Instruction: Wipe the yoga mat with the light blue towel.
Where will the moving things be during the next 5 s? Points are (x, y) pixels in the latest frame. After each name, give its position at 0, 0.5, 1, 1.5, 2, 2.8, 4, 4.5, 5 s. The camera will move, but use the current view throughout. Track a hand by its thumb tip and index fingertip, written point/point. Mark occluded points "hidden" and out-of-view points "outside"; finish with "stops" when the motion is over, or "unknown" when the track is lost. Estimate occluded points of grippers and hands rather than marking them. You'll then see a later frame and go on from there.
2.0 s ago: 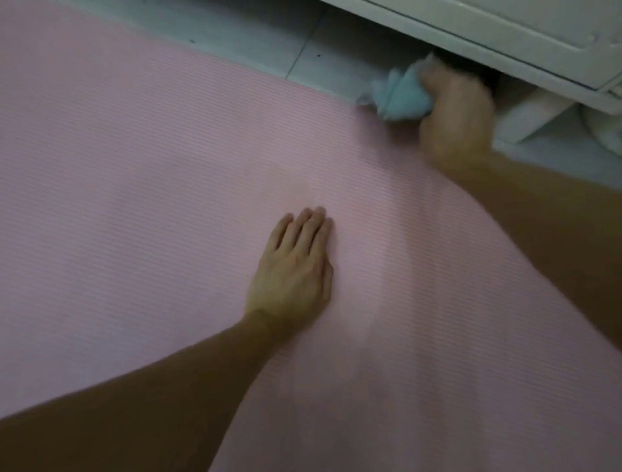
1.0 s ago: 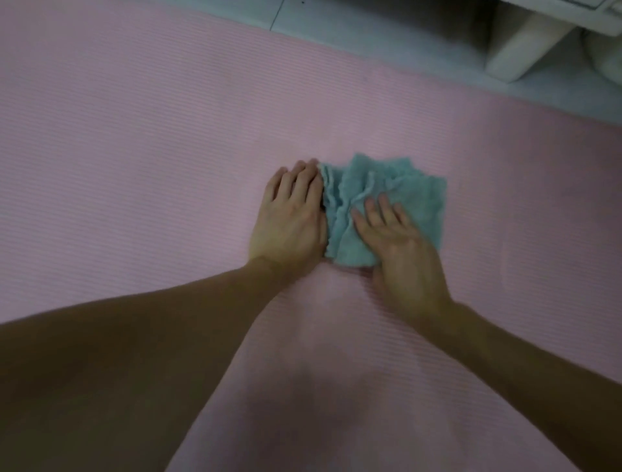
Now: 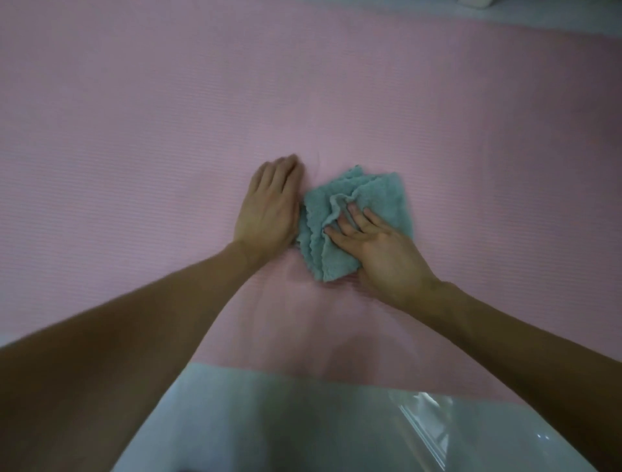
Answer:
light blue towel: (354, 222) (365, 362) (448, 243) (439, 166) outside (441, 71) (421, 255) (431, 371) (505, 253)
left hand: (292, 196)/(293, 169) (298, 207)/(296, 181) (370, 151)/(369, 124) (372, 152)/(363, 125) (373, 151)/(365, 126) (374, 154)/(365, 128) (377, 227)/(368, 198) (364, 221)/(366, 194) (403, 208)/(398, 182)
right hand: (362, 256)/(333, 231) (404, 395)/(361, 389) (465, 229)/(454, 226) (435, 148)/(431, 151) (443, 13)/(428, 3) (444, 109)/(427, 79) (421, 295)/(393, 264) (471, 401)/(420, 391) (530, 249)/(531, 247)

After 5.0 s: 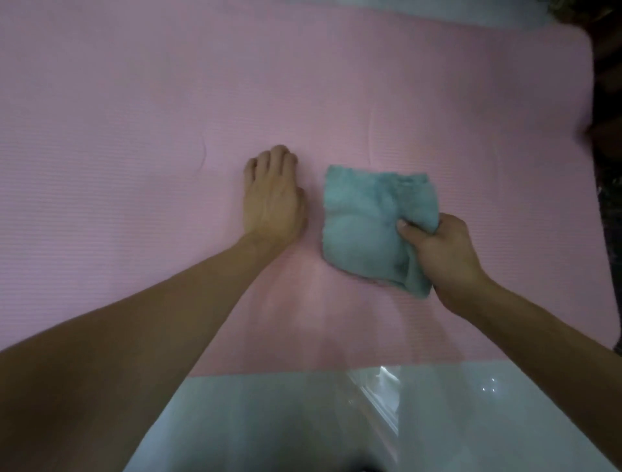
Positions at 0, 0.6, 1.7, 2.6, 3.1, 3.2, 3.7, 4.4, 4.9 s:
light blue towel: (379, 227) (396, 157) (375, 78) (377, 206) (375, 307) (370, 345) (377, 352) outside hidden
left hand: (292, 193)/(288, 169) (326, 154)/(317, 127) (331, 156)/(319, 132) (329, 179)/(320, 150) (326, 245)/(320, 212) (326, 242)/(321, 212) (321, 247)/(320, 214) unknown
right hand: (399, 221)/(397, 219) (390, 140)/(395, 141) (389, 113)/(369, 81) (369, 246)/(361, 212) (388, 345)/(361, 307) (408, 384)/(366, 345) (414, 384)/(372, 354) outside unknown

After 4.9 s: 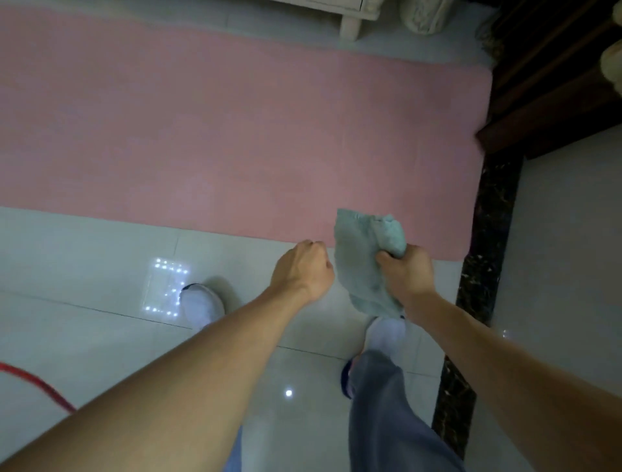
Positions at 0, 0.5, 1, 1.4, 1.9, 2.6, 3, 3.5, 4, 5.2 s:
light blue towel: (369, 259) (446, 258) (404, 252) (396, 211) (385, 144) (366, 145) (392, 82) (392, 80) (375, 126) (372, 208)
left hand: (318, 258)/(319, 260) (352, 272)/(360, 275) (346, 264)/(350, 268) (358, 226)/(357, 225) (357, 166)/(357, 158) (355, 160)/(351, 146) (355, 159)/(350, 148) (356, 160)/(349, 146) (356, 160)/(350, 148) (355, 184)/(348, 167)
right hand: (382, 256)/(381, 265) (446, 249)/(450, 248) (406, 249)/(410, 252) (407, 225)/(404, 219) (393, 140)/(392, 140) (372, 151)/(376, 150) (398, 85)/(401, 74) (388, 96)/(383, 76) (394, 132)/(383, 118) (368, 227)/(363, 215)

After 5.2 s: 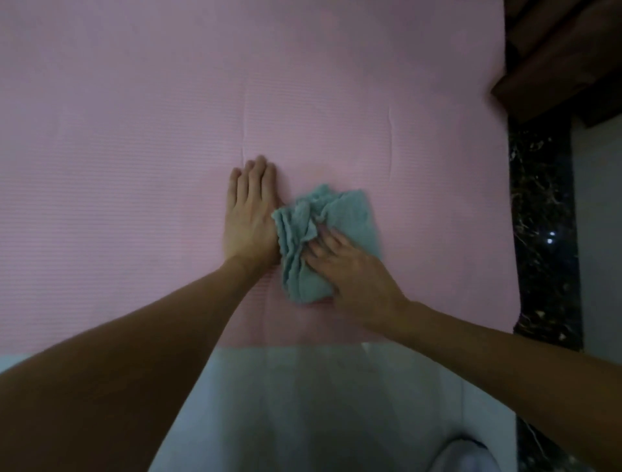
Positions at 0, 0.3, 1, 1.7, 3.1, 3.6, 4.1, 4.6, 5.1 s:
light blue towel: (324, 241) (329, 317) (403, 167) (403, 176) (406, 44) (405, 136) (404, 161) (410, 185) (415, 303)
left hand: (282, 196)/(264, 164) (272, 195)/(265, 166) (278, 197)/(267, 164) (353, 125)/(346, 96) (357, 130)/(341, 102) (360, 126)/(341, 101) (359, 135)/(346, 103) (371, 205)/(354, 169) (361, 199)/(352, 169)
right hand: (320, 286)/(309, 257) (358, 343)/(319, 332) (423, 160)/(416, 161) (428, 160)/(424, 166) (417, 82)/(394, 53) (405, 171)/(390, 141) (406, 195)/(386, 162) (406, 218)/(385, 187) (451, 341)/(405, 317)

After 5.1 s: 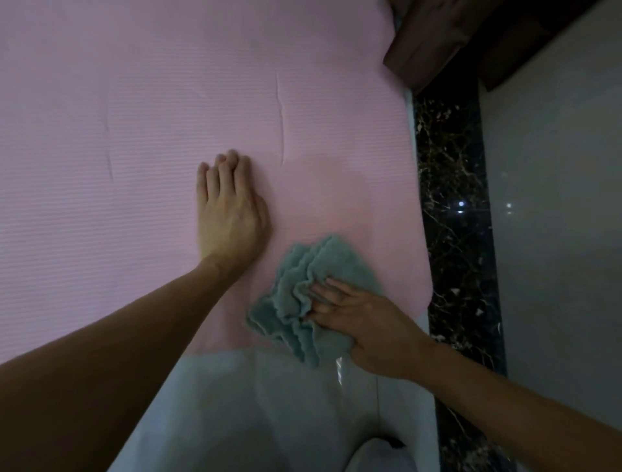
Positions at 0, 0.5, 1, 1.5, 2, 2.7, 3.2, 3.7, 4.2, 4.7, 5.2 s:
light blue towel: (313, 297) (348, 285) (356, 180) outside outside outside (346, 81) (372, 178) (372, 177) (393, 220) (376, 318)
left hand: (248, 191)/(236, 159) (249, 194)/(237, 164) (307, 113)/(299, 80) (309, 117)/(294, 89) (311, 122)/(298, 92) (310, 121)/(296, 93) (311, 121)/(296, 92) (312, 121)/(298, 90) (321, 235)/(313, 200) (331, 254)/(320, 222) (330, 256)/(318, 223)
right hand: (346, 334)/(305, 313) (360, 258)/(361, 260) (382, 158)/(380, 163) outside outside (361, 26)/outside (390, 86)/(362, 65) (374, 231)/(367, 187) (390, 214)/(363, 183) (405, 268)/(390, 224) (358, 353)/(359, 314)

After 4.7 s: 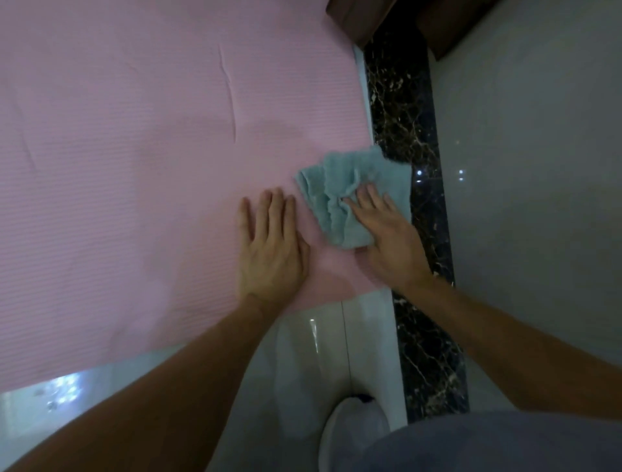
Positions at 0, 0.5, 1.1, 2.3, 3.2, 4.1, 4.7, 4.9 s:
light blue towel: (354, 195) (343, 291) (315, 354) hidden hidden hidden hidden hidden
left hand: (295, 233)/(282, 201) (295, 236)/(280, 202) (147, 318)/(166, 279) unknown
right hand: (367, 241)/(352, 199) (329, 326)/(327, 290) (323, 331)/(323, 328) unknown

